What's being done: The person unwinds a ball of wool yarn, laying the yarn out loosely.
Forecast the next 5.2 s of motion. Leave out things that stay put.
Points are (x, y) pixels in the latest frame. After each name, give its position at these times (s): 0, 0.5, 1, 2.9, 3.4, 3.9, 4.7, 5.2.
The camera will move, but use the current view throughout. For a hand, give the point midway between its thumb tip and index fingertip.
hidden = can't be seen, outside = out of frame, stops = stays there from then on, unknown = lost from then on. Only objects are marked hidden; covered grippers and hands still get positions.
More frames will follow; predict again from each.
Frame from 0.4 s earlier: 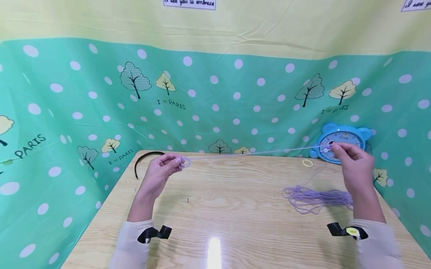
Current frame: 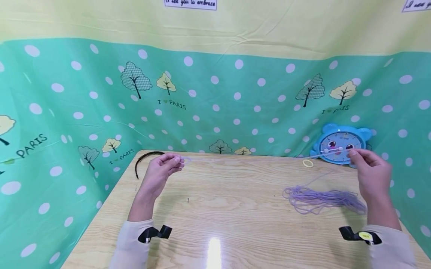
purple wool yarn: (183, 161) (184, 161) (187, 164) (183, 162) (195, 169) (196, 168) (196, 168) (200, 172)
left hand: (176, 159) (177, 160) (180, 164) (177, 160) (189, 166) (191, 167) (192, 168) (194, 169)
right hand: (351, 151) (373, 160) (377, 171) (371, 186) (355, 191) (324, 167) (215, 168) (200, 172)

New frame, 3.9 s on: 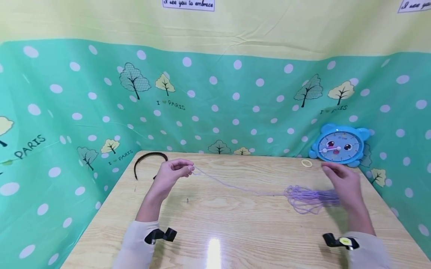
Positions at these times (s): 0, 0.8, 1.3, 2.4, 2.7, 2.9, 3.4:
purple wool yarn: (195, 168) (195, 169) (199, 172) (242, 168) (259, 171) (275, 172) hidden
left hand: (190, 167) (191, 168) (193, 169) (196, 174) stops
right hand: (323, 166) (214, 168) (199, 173) (240, 159) (263, 154) (285, 153) unknown

